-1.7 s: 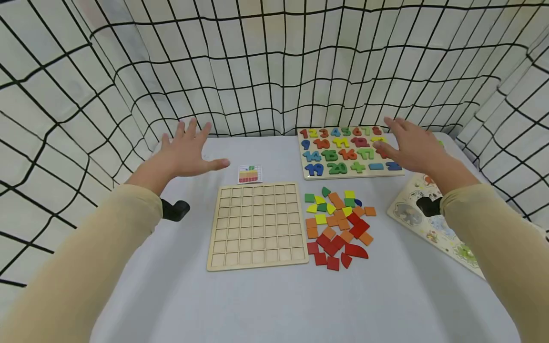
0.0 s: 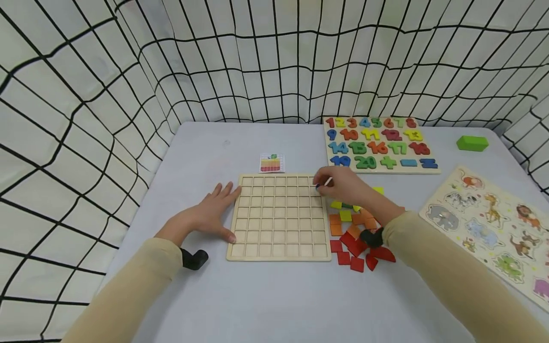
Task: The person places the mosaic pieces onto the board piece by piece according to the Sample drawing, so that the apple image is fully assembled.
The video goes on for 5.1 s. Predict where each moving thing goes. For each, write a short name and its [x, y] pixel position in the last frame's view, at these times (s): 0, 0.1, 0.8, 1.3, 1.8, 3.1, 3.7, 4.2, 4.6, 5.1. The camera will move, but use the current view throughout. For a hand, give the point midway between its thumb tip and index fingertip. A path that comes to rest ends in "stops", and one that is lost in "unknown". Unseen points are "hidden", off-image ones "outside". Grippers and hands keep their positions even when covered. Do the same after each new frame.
small dark blue mosaic piece: [318, 186] [301, 187] [268, 192] stops
green quarter-circle mosaic piece: [352, 187] [352, 187] [352, 187] [352, 187] hidden [343, 183] [280, 181] stops
right hand: [305, 188] [290, 187] [255, 189] [255, 191] [288, 175] [332, 182] [271, 177] [269, 181] [274, 177] [329, 180]

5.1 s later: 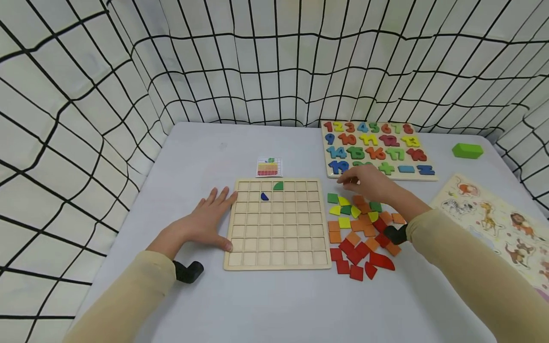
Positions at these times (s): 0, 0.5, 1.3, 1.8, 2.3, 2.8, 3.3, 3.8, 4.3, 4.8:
green square mosaic piece: [333, 198] [332, 198] [289, 185] stops
green quarter-circle mosaic piece: [346, 210] [346, 210] [346, 210] [346, 210] [346, 210] [346, 210] [345, 209] [340, 196] [298, 195] [288, 195]
right hand: [328, 185] [321, 198] [281, 182] [279, 185] [310, 180] [357, 206] [334, 211] [322, 199] [288, 190] [279, 193]

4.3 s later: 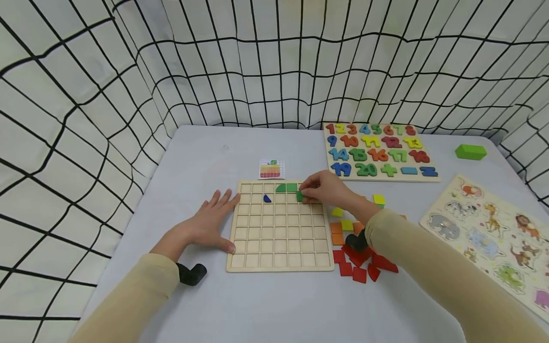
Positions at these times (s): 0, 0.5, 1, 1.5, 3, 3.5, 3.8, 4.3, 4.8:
green square mosaic piece: hidden [379, 207] [379, 207] [379, 207] [379, 208] [334, 192] [288, 192] [280, 198] [278, 197]
right hand: [291, 192] [282, 195] [284, 196] [281, 188] [366, 208] [323, 192] [278, 189] [268, 195] [270, 201]

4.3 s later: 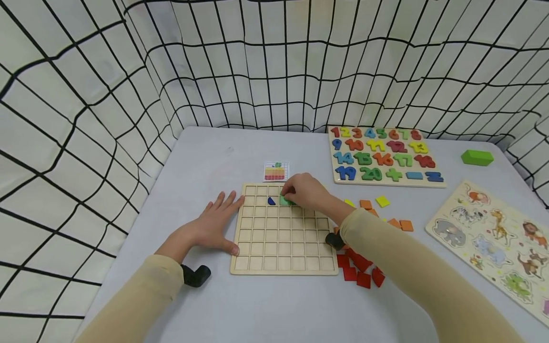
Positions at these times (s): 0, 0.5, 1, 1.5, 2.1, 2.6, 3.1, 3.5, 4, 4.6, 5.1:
yellow quarter-circle mosaic piece: [342, 216] [342, 216] [342, 216] [342, 216] [340, 217] [323, 208] [265, 209] [249, 211] stops
right hand: [273, 197] [274, 203] [306, 192] [330, 202] [329, 218] [310, 209] [256, 207] [239, 208] [238, 210] [246, 207] [317, 192]

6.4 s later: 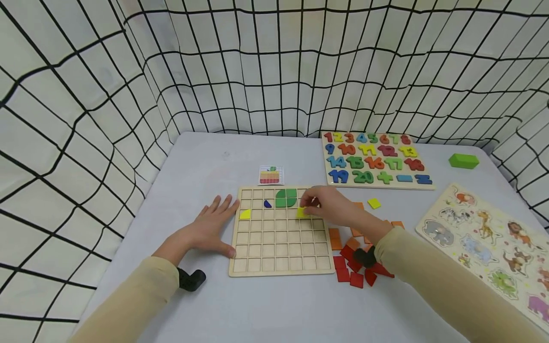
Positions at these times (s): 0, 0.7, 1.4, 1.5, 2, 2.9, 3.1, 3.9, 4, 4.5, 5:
yellow square mosaic piece: [302, 212] [257, 214] stops
yellow quarter-circle mosaic piece: [341, 206] [341, 206] [341, 206] [341, 206] [341, 207] [326, 203] [305, 207] [269, 215] stops
right hand: [292, 210] [248, 210] [261, 204] [270, 202] [328, 202] [315, 203] [294, 206] [259, 210] [259, 210] [258, 212] [301, 200]

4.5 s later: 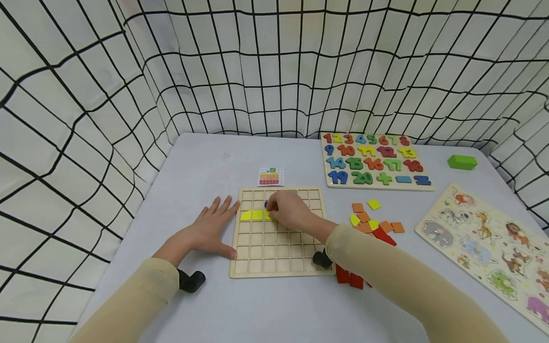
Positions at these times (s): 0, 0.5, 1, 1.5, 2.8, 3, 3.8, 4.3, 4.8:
yellow quarter-circle mosaic piece: [354, 220] [354, 219] [353, 217] [341, 206] [282, 215] stops
yellow square mosaic piece: [374, 204] [374, 204] [374, 204] [374, 204] [374, 204] [374, 204] [373, 203] [335, 201] [293, 213]
right hand: [258, 213] [301, 201] [340, 217] [327, 209] [271, 214] [277, 210] [359, 203] [325, 202] [283, 210]

